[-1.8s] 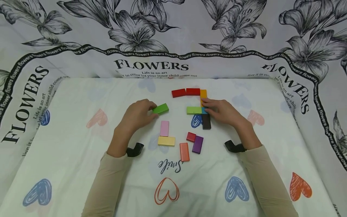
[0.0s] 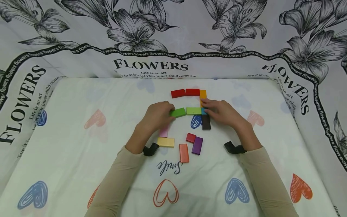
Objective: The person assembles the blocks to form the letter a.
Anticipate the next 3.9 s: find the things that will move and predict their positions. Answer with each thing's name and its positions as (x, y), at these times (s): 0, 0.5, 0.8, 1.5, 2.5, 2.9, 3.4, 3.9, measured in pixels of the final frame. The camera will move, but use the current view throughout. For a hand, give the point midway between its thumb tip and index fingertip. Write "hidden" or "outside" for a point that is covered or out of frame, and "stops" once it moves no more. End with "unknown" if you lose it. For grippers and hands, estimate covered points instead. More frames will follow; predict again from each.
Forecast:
pink rectangular block: (164, 131) (164, 131) (164, 131) (164, 131) (164, 131) (164, 130) (164, 123) hidden
left hand: (171, 116) (171, 116) (170, 114) (165, 116) (160, 130) (159, 131) (159, 124) unknown

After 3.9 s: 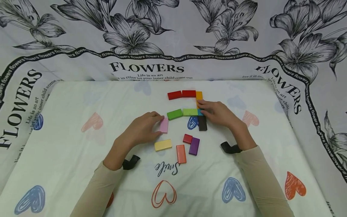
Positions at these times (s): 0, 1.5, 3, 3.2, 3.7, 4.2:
pale yellow rectangular block: (163, 145) (163, 145) (164, 144) (164, 145) (174, 146) (176, 144)

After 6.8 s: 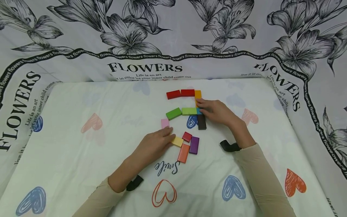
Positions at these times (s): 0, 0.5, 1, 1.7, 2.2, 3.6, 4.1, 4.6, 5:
left hand: (170, 141) (170, 140) (170, 141) (178, 139) (170, 135) stops
right hand: (195, 107) (195, 107) (195, 107) (195, 107) (194, 107) (192, 143) (188, 149) (194, 149) (199, 148)

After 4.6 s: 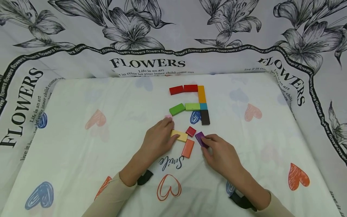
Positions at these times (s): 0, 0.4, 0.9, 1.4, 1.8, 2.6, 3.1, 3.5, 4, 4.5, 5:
purple rectangular block: (202, 140) (204, 139) (209, 138) (214, 136) (215, 137) hidden hidden hidden (212, 135) stops
small red square block: (191, 131) (191, 131) (191, 131) (191, 131) (191, 131) (190, 132) (192, 133) (196, 131) (202, 131) stops
right hand: (198, 145) (202, 144) (209, 142) (214, 140) (215, 140) (188, 136) (188, 137) (192, 135) (199, 133) stops

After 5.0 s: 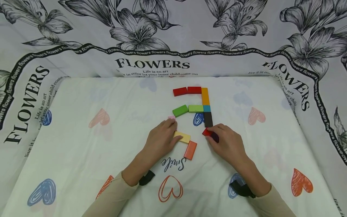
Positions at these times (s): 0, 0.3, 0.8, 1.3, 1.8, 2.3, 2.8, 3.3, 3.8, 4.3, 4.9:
salmon orange rectangular block: (190, 150) (190, 150) (190, 150) (190, 150) (190, 150) (190, 151) (192, 152) (196, 147) (196, 143) (196, 140) (196, 140)
right hand: (204, 135) (205, 135) (205, 135) (206, 135) (192, 147) (189, 154) (191, 153) (196, 147) (197, 143) (196, 140) (196, 140)

